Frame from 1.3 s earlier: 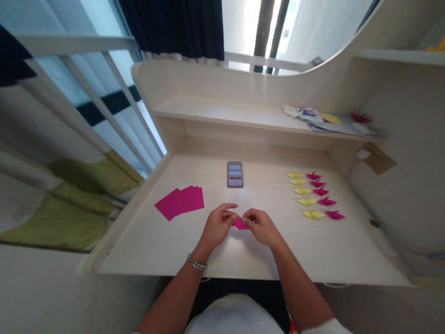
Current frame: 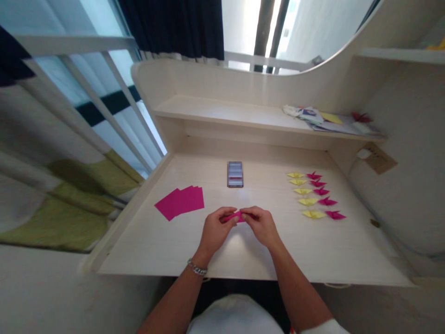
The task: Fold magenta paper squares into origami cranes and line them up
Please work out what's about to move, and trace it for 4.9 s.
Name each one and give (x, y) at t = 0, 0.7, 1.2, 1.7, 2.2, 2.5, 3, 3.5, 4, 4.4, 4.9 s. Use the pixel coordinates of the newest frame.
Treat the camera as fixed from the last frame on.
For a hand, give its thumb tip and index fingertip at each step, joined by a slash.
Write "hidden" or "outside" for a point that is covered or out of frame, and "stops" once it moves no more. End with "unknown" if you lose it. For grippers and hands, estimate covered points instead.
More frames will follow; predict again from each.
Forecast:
left hand: (239, 218)/(237, 211) (238, 217)/(237, 212) (238, 218)/(239, 215) (240, 221)/(240, 217) (239, 222)/(239, 219) (239, 222)/(240, 220) (239, 222)/(240, 219) (239, 219)/(239, 217) (238, 220)/(235, 216) (234, 214)/(233, 209) (235, 216)/(234, 210)

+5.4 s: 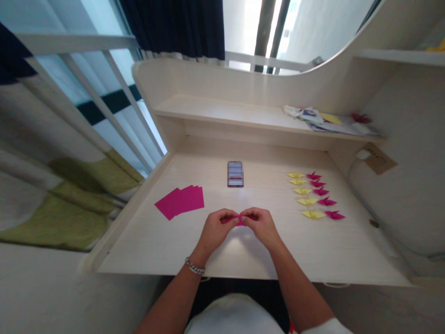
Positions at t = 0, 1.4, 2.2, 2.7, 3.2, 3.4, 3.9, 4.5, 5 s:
partly folded magenta paper crane: (241, 221) (241, 225) (240, 226) (242, 208) (240, 205) (240, 206) (239, 205) stops
left hand: (239, 220)/(239, 218) (240, 222)/(238, 220) (237, 221)/(238, 216) (240, 214)/(238, 212) (239, 211)/(238, 211) (238, 212)/(238, 212) (237, 212)/(239, 209) stops
right hand: (241, 219)/(240, 216) (243, 223)/(242, 220) (241, 223)/(241, 219) (247, 208)/(245, 206) (244, 211)/(244, 209) (244, 211)/(244, 211) (243, 212)/(242, 212) (242, 211)/(241, 208) (242, 211)/(238, 205)

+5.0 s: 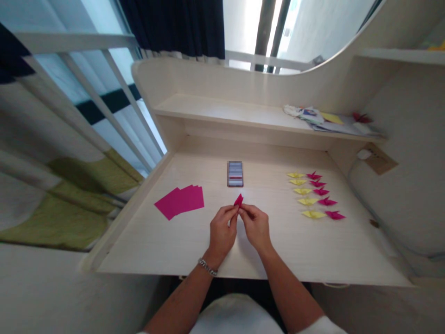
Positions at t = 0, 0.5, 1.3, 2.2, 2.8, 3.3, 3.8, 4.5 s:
partly folded magenta paper crane: (238, 202) (243, 206) (243, 204) (238, 210) (236, 215) (236, 219) stops
left hand: (237, 215)/(242, 208) (240, 215)/(239, 209) (239, 214)/(242, 209) (237, 209)/(233, 200) (238, 211)/(237, 208) (239, 212)/(238, 211) (242, 213)/(241, 215) (243, 214)/(241, 214)

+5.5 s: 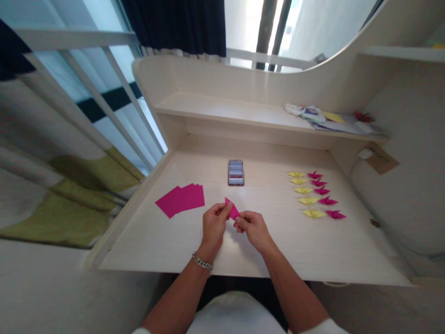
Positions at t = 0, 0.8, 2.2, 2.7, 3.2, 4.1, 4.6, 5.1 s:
partly folded magenta paper crane: (233, 211) (239, 212) (238, 213) (236, 218) (238, 219) (237, 216) (236, 217) (235, 212)
left hand: (232, 205)/(232, 209) (236, 212)/(234, 208) (238, 214)/(237, 211) (238, 219)/(237, 215) (239, 223)/(237, 219) (239, 218)/(232, 215) (237, 218)/(231, 214) (235, 213)/(228, 210)
right hand: (235, 218)/(234, 222) (244, 212)/(242, 213) (240, 217)/(241, 212) (239, 220)/(238, 216) (241, 218)/(240, 217) (239, 216)/(245, 213) (237, 218)/(245, 213) (240, 213)/(241, 211)

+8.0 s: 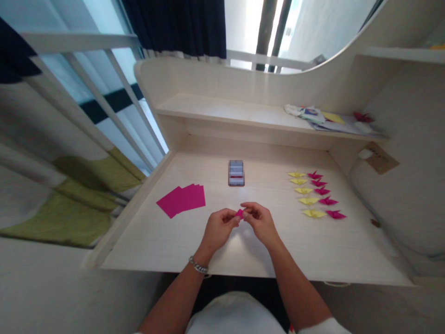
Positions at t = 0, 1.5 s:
partly folded magenta paper crane: (240, 214) (237, 203)
left hand: (241, 218)/(241, 220) (238, 210)/(237, 206)

